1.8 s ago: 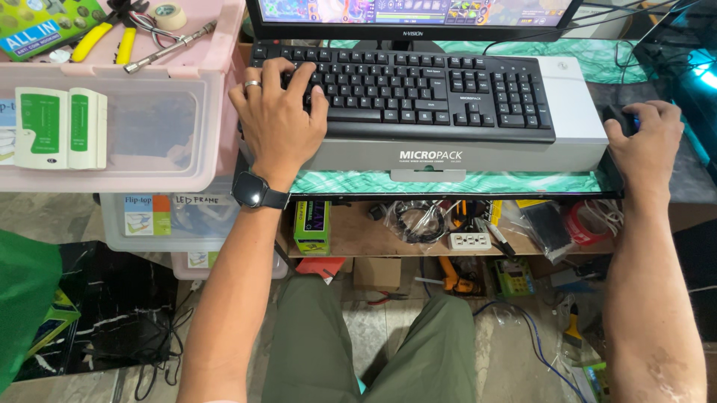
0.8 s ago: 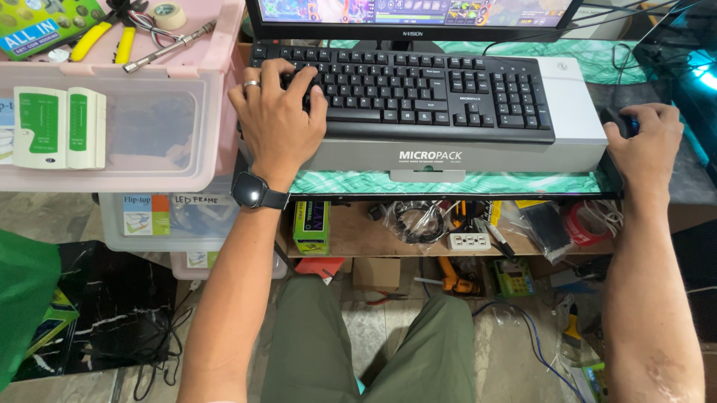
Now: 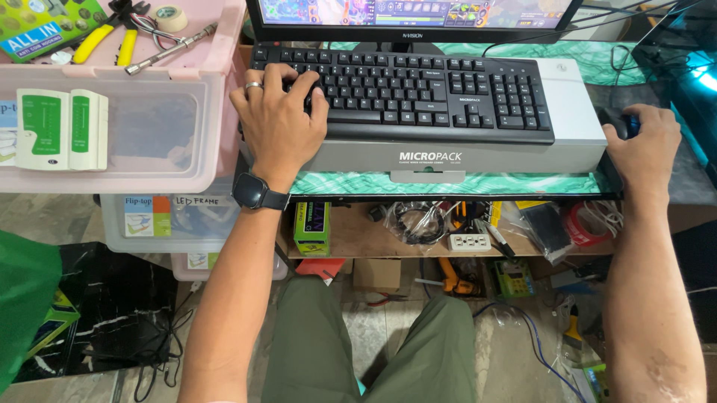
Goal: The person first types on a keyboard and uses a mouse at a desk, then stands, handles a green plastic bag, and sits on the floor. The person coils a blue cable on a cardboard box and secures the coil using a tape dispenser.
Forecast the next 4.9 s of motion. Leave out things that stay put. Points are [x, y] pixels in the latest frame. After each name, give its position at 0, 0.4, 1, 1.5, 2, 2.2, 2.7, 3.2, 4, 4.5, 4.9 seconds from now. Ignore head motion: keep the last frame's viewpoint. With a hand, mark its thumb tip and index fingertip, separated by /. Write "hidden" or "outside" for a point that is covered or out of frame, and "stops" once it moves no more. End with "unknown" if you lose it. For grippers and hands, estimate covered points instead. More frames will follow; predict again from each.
left hand: [317, 91]/[315, 79] [316, 91]/[313, 76] [317, 91]/[314, 76] [332, 76]/[327, 45] [311, 85]/[304, 70] [316, 88]/[308, 70] [316, 88]/[311, 79] [309, 93]/[312, 79] stops

